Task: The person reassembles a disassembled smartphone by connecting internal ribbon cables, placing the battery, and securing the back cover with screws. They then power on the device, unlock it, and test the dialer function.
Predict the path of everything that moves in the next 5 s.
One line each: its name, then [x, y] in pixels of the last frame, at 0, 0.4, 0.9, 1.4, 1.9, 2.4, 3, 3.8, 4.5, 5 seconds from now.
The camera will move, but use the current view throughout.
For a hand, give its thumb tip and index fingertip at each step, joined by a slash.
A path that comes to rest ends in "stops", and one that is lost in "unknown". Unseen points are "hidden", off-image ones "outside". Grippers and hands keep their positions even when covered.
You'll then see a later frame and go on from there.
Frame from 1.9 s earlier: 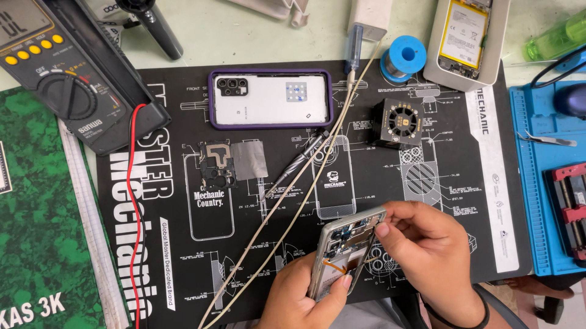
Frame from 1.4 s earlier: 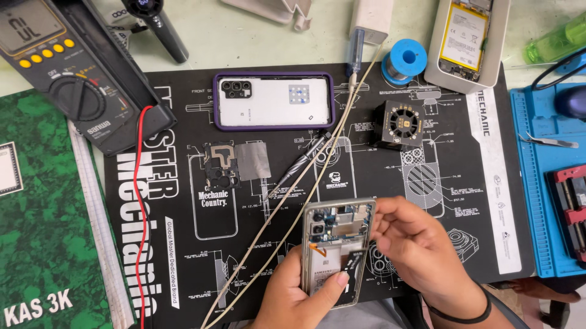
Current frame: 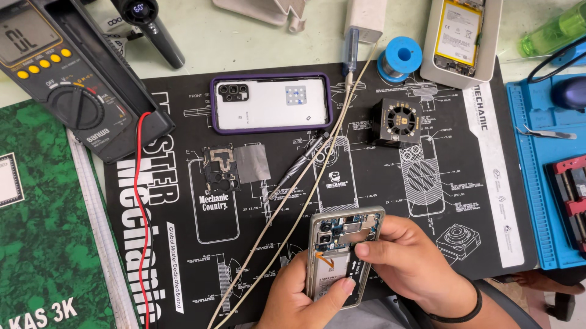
opened Samsung smartphone: [342, 259] [342, 259] [344, 258] [344, 254] [346, 255] [349, 258] [352, 261] [349, 256] [341, 244] [339, 241]
left hand: [346, 285]/[340, 256] [345, 285]/[341, 257] [348, 285]/[343, 254] [350, 280]/[343, 248] [350, 283]/[342, 251] [350, 286]/[347, 253] [351, 288]/[347, 254] [350, 283]/[346, 250] [350, 307]/[329, 218] [348, 304]/[331, 209]
right hand: [361, 248]/[346, 237] [361, 249]/[347, 237] [352, 246]/[344, 228] [341, 250]/[348, 204] [341, 251]/[348, 205] [346, 248]/[348, 216] [346, 258]/[344, 242] [349, 249]/[342, 233] [345, 247]/[366, 200] [344, 273]/[342, 222]

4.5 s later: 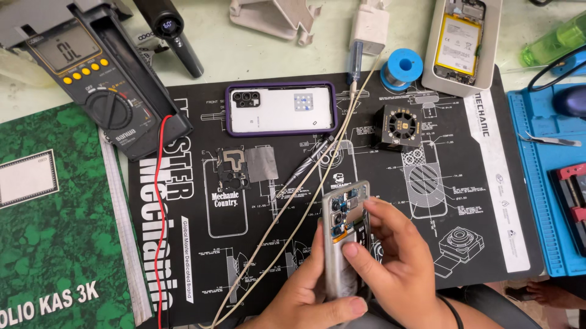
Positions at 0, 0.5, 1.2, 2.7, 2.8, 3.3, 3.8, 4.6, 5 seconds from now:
opened Samsung smartphone: [345, 245] [343, 242] [357, 242] stops
left hand: [353, 307]/[335, 221] [351, 303]/[336, 211] [379, 309]/[360, 224] [381, 308]/[355, 222] [382, 308]/[354, 221] [382, 307]/[353, 221] stops
right hand: [348, 247]/[370, 202] [348, 273]/[346, 223] [373, 267]/[363, 229] [372, 259]/[361, 223] [372, 258]/[361, 222] [373, 258]/[361, 222] [374, 257]/[361, 221] stops

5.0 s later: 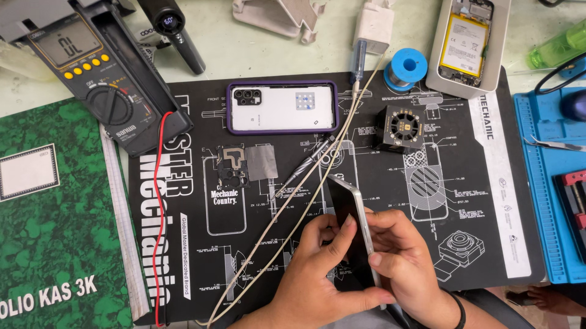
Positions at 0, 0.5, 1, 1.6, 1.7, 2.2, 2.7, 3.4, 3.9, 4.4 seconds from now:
opened Samsung smartphone: [356, 241] [374, 232] [379, 215] [395, 213] [395, 213] [398, 219] [360, 217] [349, 220] stops
black motherboard cover with gray foil flap: [246, 164] [246, 164] [246, 164] [246, 164] [246, 164] [246, 164] [246, 164] [246, 164] [246, 161] [232, 168]
left hand: [382, 305]/[355, 220] [407, 300]/[379, 210] [405, 303]/[355, 199] [370, 295]/[330, 212] [371, 296]/[333, 215] [328, 281]/[312, 232] [300, 261]/[275, 215] [331, 280]/[298, 229] [325, 277]/[307, 275] [328, 280]/[305, 281]
right hand: [376, 257]/[363, 220] [408, 244]/[394, 212] [410, 222]/[389, 199] [417, 214]/[396, 185] [416, 212]/[395, 188] [412, 238]/[399, 209] [380, 238]/[351, 216] [360, 249]/[343, 221] [259, 182]/[259, 141] [247, 166]/[246, 152]

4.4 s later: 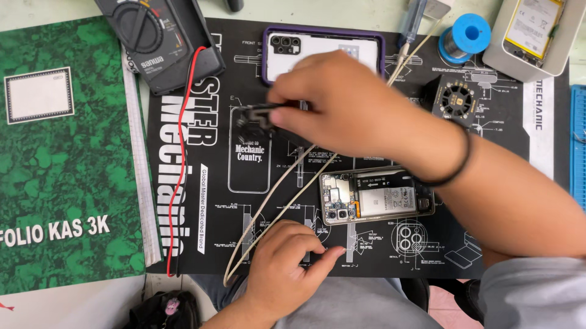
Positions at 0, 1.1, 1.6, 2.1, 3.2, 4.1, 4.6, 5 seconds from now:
black motherboard cover with gray foil flap: [267, 119] [352, 197] stops
left hand: [341, 253]/[318, 251] [341, 254]/[329, 227] [348, 259]/[339, 234] [352, 257]/[339, 232] [350, 259]/[336, 234] [348, 260]/[352, 225] [338, 266]/[338, 229] [337, 262]/[337, 232]
right hand: [277, 122]/[277, 107] [341, 193]/[349, 175] [341, 190]/[351, 173] [339, 191]/[346, 172] [344, 183]/[342, 171] [378, 219]/[363, 199] [368, 249]/[350, 225] [364, 253]/[350, 229]

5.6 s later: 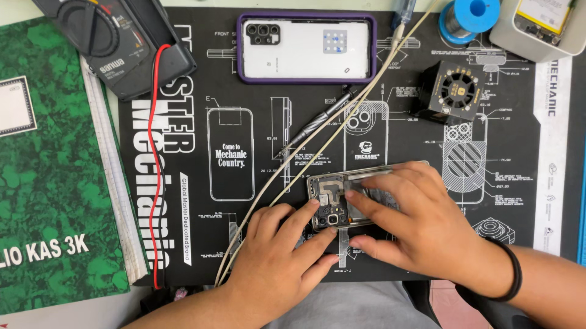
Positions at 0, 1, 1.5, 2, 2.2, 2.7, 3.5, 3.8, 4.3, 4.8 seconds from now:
opened Samsung smartphone: [369, 196] [369, 196] [369, 196] [369, 196] [369, 196] [369, 192] [369, 194] [371, 196] [419, 202] [425, 202]
left hand: [334, 264]/[331, 231] [342, 263]/[324, 201] [348, 267]/[328, 198] [298, 261]/[295, 257] [293, 254]/[255, 269] [299, 266]/[265, 274] [328, 287]/[308, 274] [327, 283]/[308, 271] [324, 272]/[306, 259] [325, 263]/[309, 252]
right hand: [357, 245]/[352, 199] [358, 249]/[346, 209] [352, 250]/[347, 211] [411, 179]/[434, 177] [430, 166]/[446, 155] [374, 232]/[352, 160] [373, 226]/[354, 162] [373, 228]/[360, 162] [463, 203]/[383, 188] [476, 207]/[396, 182]

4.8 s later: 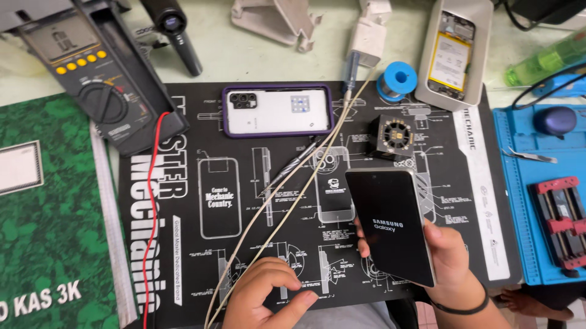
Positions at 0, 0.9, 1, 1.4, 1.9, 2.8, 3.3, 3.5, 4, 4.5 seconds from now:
opened Samsung smartphone: [390, 227] [351, 246] stops
black motherboard cover with gray foil flap: hidden [330, 251] [331, 252] [331, 253] [331, 253] [329, 257] [394, 239] [447, 210] [452, 202] [449, 183]
left hand: [311, 299]/[295, 288] [330, 287]/[307, 227] [330, 288]/[307, 227] [330, 285]/[313, 232] [330, 287]/[314, 235] [332, 289]/[310, 232] [333, 292]/[306, 232] [335, 293]/[321, 247] [338, 299]/[321, 253] [341, 296]/[322, 252]
right hand: [431, 227]/[365, 212] [355, 263]/[353, 221] [351, 258]/[354, 222] [338, 267]/[345, 241] [343, 273]/[349, 241] [341, 264]/[349, 261] [420, 249]/[424, 240] [471, 228]/[476, 228] [464, 198]/[478, 194] [342, 175]/[314, 160]

